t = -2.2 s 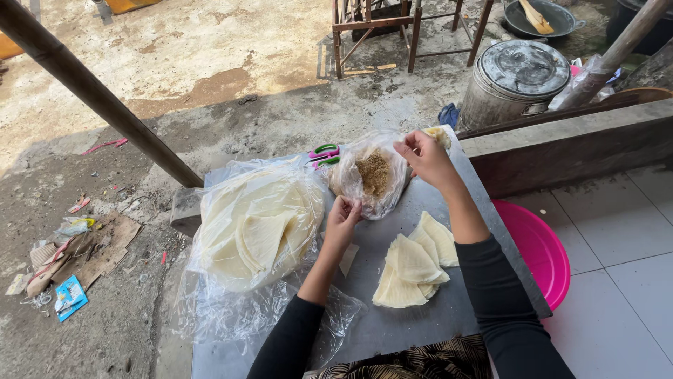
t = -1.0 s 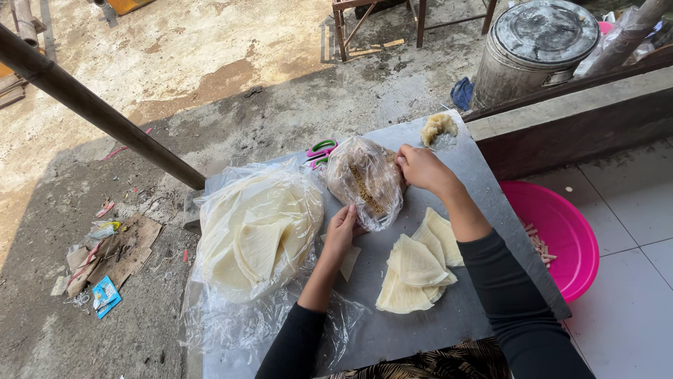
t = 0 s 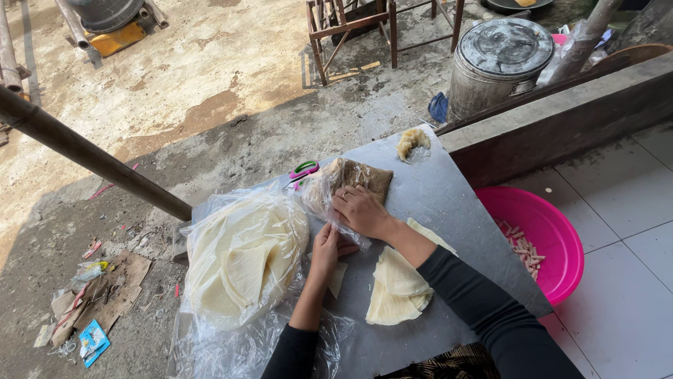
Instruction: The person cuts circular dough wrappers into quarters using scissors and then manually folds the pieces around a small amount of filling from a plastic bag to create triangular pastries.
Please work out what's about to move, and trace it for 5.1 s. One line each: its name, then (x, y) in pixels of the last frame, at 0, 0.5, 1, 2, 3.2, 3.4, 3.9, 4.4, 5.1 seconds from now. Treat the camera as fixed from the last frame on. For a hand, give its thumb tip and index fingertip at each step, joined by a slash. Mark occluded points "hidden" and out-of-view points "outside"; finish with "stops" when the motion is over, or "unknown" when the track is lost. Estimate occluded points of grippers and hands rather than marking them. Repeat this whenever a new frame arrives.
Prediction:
thin translucent quarter wrapper: (400, 274) (400, 274) (400, 274) (400, 274) (405, 276) (404, 275) (407, 270) (413, 269) (430, 274)
left hand: (335, 225)/(345, 225) (337, 229)/(347, 226) (340, 233)/(347, 228) (359, 240)/(342, 240) (387, 258)/(383, 260) (385, 258)/(381, 260) (387, 255)/(385, 249) (405, 268)/(395, 251) (406, 262)/(405, 259)
right hand: (334, 215)/(334, 205) (332, 215)/(333, 204) (332, 216)/(336, 208) (380, 195)/(376, 151) (400, 262)/(403, 247) (401, 262)/(400, 241) (414, 258)/(411, 250) (419, 262)/(410, 245) (441, 278)/(447, 257)

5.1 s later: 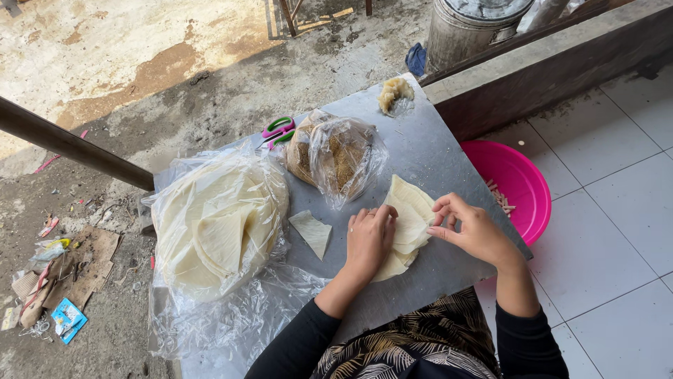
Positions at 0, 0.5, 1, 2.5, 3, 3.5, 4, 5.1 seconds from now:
thin translucent quarter wrapper: (417, 230) (426, 248) (434, 260) stops
right hand: (428, 233)/(433, 213) (442, 253)/(434, 231) (427, 115)/(406, 97) (425, 206)/(399, 202) (421, 212)/(393, 201) (432, 208)/(399, 205) (439, 197)/(414, 192) (444, 199)/(416, 190)

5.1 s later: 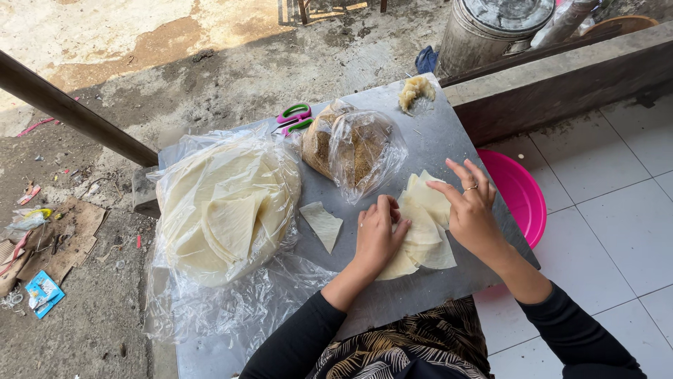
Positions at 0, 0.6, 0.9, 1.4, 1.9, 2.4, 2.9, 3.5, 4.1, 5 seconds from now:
small triangular wrapper scrap: (322, 224) (322, 224) (322, 224) (322, 224) (322, 224) (322, 224) (317, 223) (365, 176) (375, 168) (370, 168)
left hand: (408, 222)/(395, 207) (407, 218)/(396, 206) (400, 216)/(393, 203) (404, 214)/(400, 200) (410, 215)/(399, 202) (409, 223)/(397, 203) (404, 222)/(396, 207) (406, 224)/(398, 217) stops
right hand: (456, 199)/(430, 187) (437, 198)/(442, 175) (434, 200)/(447, 168) (434, 222)/(451, 186) (438, 225)/(462, 187) (393, 173)/(405, 134) (324, 225)/(303, 176) (383, 170)/(385, 131) (378, 164)/(383, 132) (370, 161)/(382, 130)

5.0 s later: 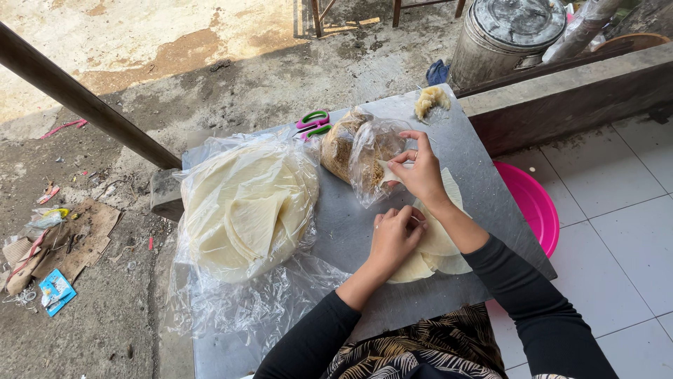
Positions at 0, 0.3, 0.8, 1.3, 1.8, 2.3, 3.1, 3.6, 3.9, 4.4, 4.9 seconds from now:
small triangular wrapper scrap: (388, 172) (395, 170) (446, 217) (473, 214) (504, 211) (511, 211) stops
quarter wrapper for filled pastry: (437, 239) (437, 239) (437, 239) (437, 239) (437, 239) (433, 229) (433, 229) (436, 227) (429, 217) stops
left hand: (424, 226)/(418, 222) (426, 228)/(410, 213) (417, 228)/(409, 212) (418, 227)/(407, 211) (421, 241)/(407, 217) (420, 240)/(412, 218) (414, 244)/(412, 221) (421, 229)/(427, 210) (418, 220)/(421, 200) (422, 229)/(421, 206) (423, 223)/(417, 219)
right hand: (388, 164)/(401, 135) (398, 164)/(413, 139) (455, 209)/(469, 181) (446, 240)/(438, 218) (516, 206)/(539, 187) (446, 226)/(459, 200) (445, 227)/(455, 203) (432, 240)/(437, 202) (426, 220)/(423, 186) (432, 230)/(435, 199) (430, 228)/(435, 195)

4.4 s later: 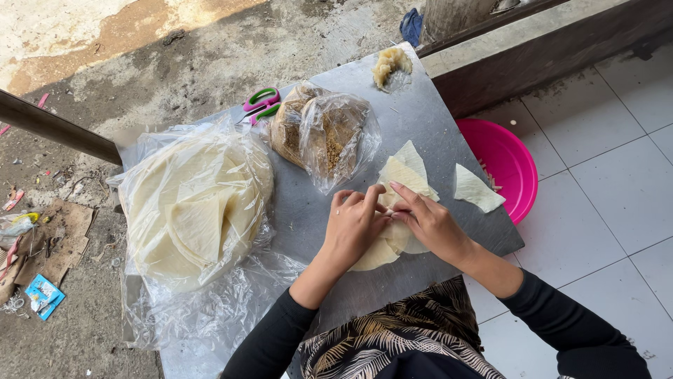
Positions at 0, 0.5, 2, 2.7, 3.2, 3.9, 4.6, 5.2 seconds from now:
quarter wrapper for filled pastry: (388, 211) (389, 209) (379, 180) (387, 166) (381, 169) (542, 149) hidden hidden
thick stack of quarter wrappers: (376, 254) (376, 254) (376, 254) (373, 237) (304, 235) (311, 232) stops
left hand: (385, 217)/(381, 194) (386, 210)/(380, 206) (387, 205)/(365, 184) (376, 242)/(349, 222) (348, 212)/(332, 191) (374, 183)/(367, 178) (388, 211)/(378, 195) (392, 212)/(382, 196)
right hand: (396, 217)/(395, 185) (394, 215)/(394, 181) (397, 188)/(377, 152) (383, 167)/(394, 134) (378, 169)/(387, 136) (553, 142)/(572, 125) (447, 152)/(430, 133) (407, 76)/(396, 69)

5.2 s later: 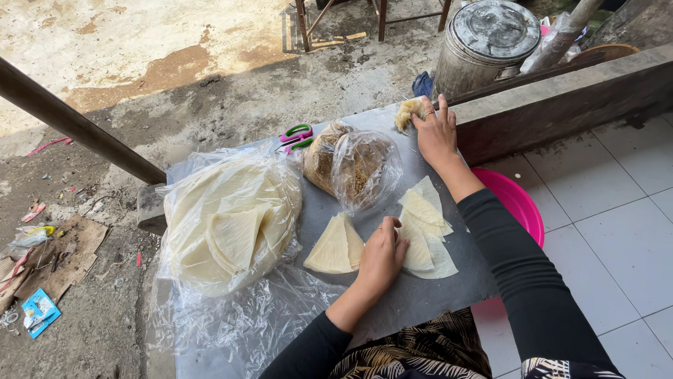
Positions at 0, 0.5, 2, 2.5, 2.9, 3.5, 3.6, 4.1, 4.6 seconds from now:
thin stack of quarter wrappers: (424, 211) (424, 211) (419, 212) (416, 199) (418, 214) (370, 208) (335, 230) (321, 246) (321, 246)
right hand: (421, 123)/(411, 117) (442, 188)/(419, 186) (445, 215)/(422, 199) (409, 210)/(423, 173) (420, 215)/(434, 167) (378, 215)/(397, 169) (359, 231)/(369, 181) (442, 229)/(412, 224) (442, 227)/(406, 227)

